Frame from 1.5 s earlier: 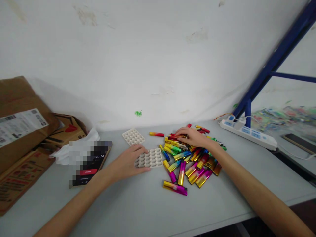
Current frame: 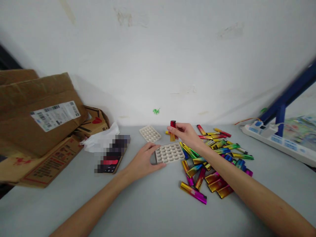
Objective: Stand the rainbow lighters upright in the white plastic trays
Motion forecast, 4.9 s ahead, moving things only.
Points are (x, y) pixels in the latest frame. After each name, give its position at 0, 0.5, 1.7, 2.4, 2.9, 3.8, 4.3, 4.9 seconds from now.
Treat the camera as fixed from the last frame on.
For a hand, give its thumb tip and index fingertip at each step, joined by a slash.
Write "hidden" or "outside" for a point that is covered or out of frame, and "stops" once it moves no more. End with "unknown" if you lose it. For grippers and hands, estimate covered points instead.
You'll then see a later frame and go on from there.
red and gold lighter: (173, 130) (175, 137) (161, 145) (157, 145) stops
magenta and gold lighter: (193, 193) (193, 193) (193, 193) (193, 193) (192, 198) (177, 146) (176, 151) (176, 151)
right hand: (167, 128)/(173, 136) (172, 124)/(176, 140) (158, 145)/(158, 140) (164, 147)/(162, 139) (196, 211)/(189, 199) (176, 135)/(174, 142) (172, 139)/(175, 154) (167, 149)/(177, 158)

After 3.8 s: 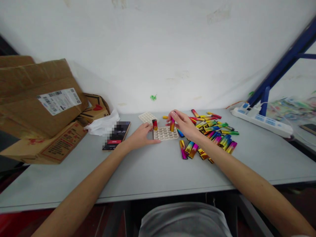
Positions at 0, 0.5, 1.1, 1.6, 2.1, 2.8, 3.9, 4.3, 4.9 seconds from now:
magenta and gold lighter: (172, 124) (172, 128) (173, 129) (164, 129) (156, 129) (155, 127) stops
green and gold lighter: hidden hidden hidden hidden hidden (182, 126) (169, 116) (169, 123) (167, 132)
right hand: (171, 112)/(170, 120) (168, 116)/(171, 131) (164, 127)/(173, 134) (160, 125)/(166, 131) (156, 129)/(159, 127) (179, 128)/(180, 125) (174, 119)/(175, 114) (164, 127)/(165, 127) (164, 127)/(169, 136)

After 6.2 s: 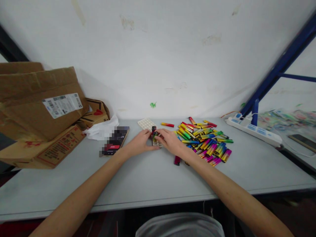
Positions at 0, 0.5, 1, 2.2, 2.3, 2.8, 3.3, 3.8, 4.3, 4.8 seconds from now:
white plastic tray: (159, 142) (165, 139) (165, 139) (164, 140) (164, 140) (161, 142) (159, 143) (157, 143) (164, 139) (165, 139)
green and gold lighter: hidden hidden (185, 128) (175, 132) (175, 132) (162, 137) (156, 137) stops
red and gold lighter: (167, 124) (167, 124) (167, 124) (167, 124) (167, 124) (167, 124) (167, 124) (167, 124) (166, 125) (172, 120)
right hand: (156, 137)/(153, 134) (179, 129)/(180, 128) (183, 126)/(182, 124) (168, 129)/(175, 137) (168, 129)/(175, 137) (158, 134)/(164, 139) (155, 139)/(156, 137) (153, 140)/(156, 139) (168, 124)/(170, 123) (173, 118)/(173, 119)

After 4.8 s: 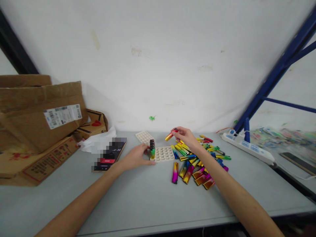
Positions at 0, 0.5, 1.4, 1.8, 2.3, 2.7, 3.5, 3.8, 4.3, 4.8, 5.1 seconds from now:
white plastic tray: (162, 153) (162, 154) (161, 155) (158, 156) (156, 158) (163, 153) (163, 155) (167, 157) (164, 157) stops
red and gold lighter: (171, 135) (172, 143) (173, 148) (163, 155) (154, 156) (157, 157) stops
green and gold lighter: hidden hidden hidden hidden hidden (180, 145) (176, 137) (178, 145) (172, 148) (169, 147) (167, 146)
right hand: (171, 133)/(171, 134) (171, 138)/(169, 142) (165, 145)/(170, 152) (158, 150)/(163, 156) (151, 157)/(155, 156) (174, 146)/(176, 147) (180, 137)/(177, 138) (174, 137)/(176, 142) (170, 138)/(172, 153) unknown

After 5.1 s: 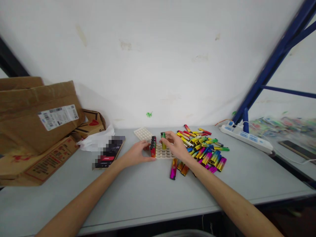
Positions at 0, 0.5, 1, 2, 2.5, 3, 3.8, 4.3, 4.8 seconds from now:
green and gold lighter: (163, 141) (159, 141) (156, 142) (156, 142) (156, 142) (156, 142) (156, 142) hidden hidden
magenta and gold lighter: (174, 169) (174, 169) (174, 171) (166, 142) (171, 145) (163, 145) (157, 143) stops
silver and gold lighter: hidden hidden hidden hidden hidden hidden hidden (187, 135) (181, 130)
right hand: (162, 139)/(162, 137) (159, 145)/(158, 142) (176, 176)/(170, 173) (161, 143)/(160, 143) (164, 143)/(171, 152) (160, 144)/(162, 148) (157, 145)/(160, 144) (184, 140)/(185, 138) (183, 132)/(181, 133)

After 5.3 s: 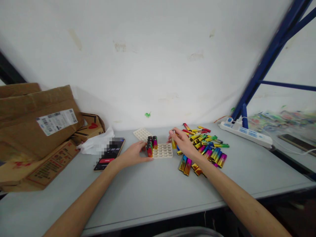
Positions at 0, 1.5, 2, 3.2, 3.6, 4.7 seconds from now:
silver and gold lighter: (174, 139) (159, 145) (155, 146) stops
silver and gold lighter: hidden hidden hidden (169, 134) (168, 144) (158, 148)
right hand: (169, 131)/(171, 137) (158, 145)/(163, 148) (160, 143)/(163, 144) (167, 133)/(166, 137) (162, 144)/(169, 151) (156, 150)/(160, 151)

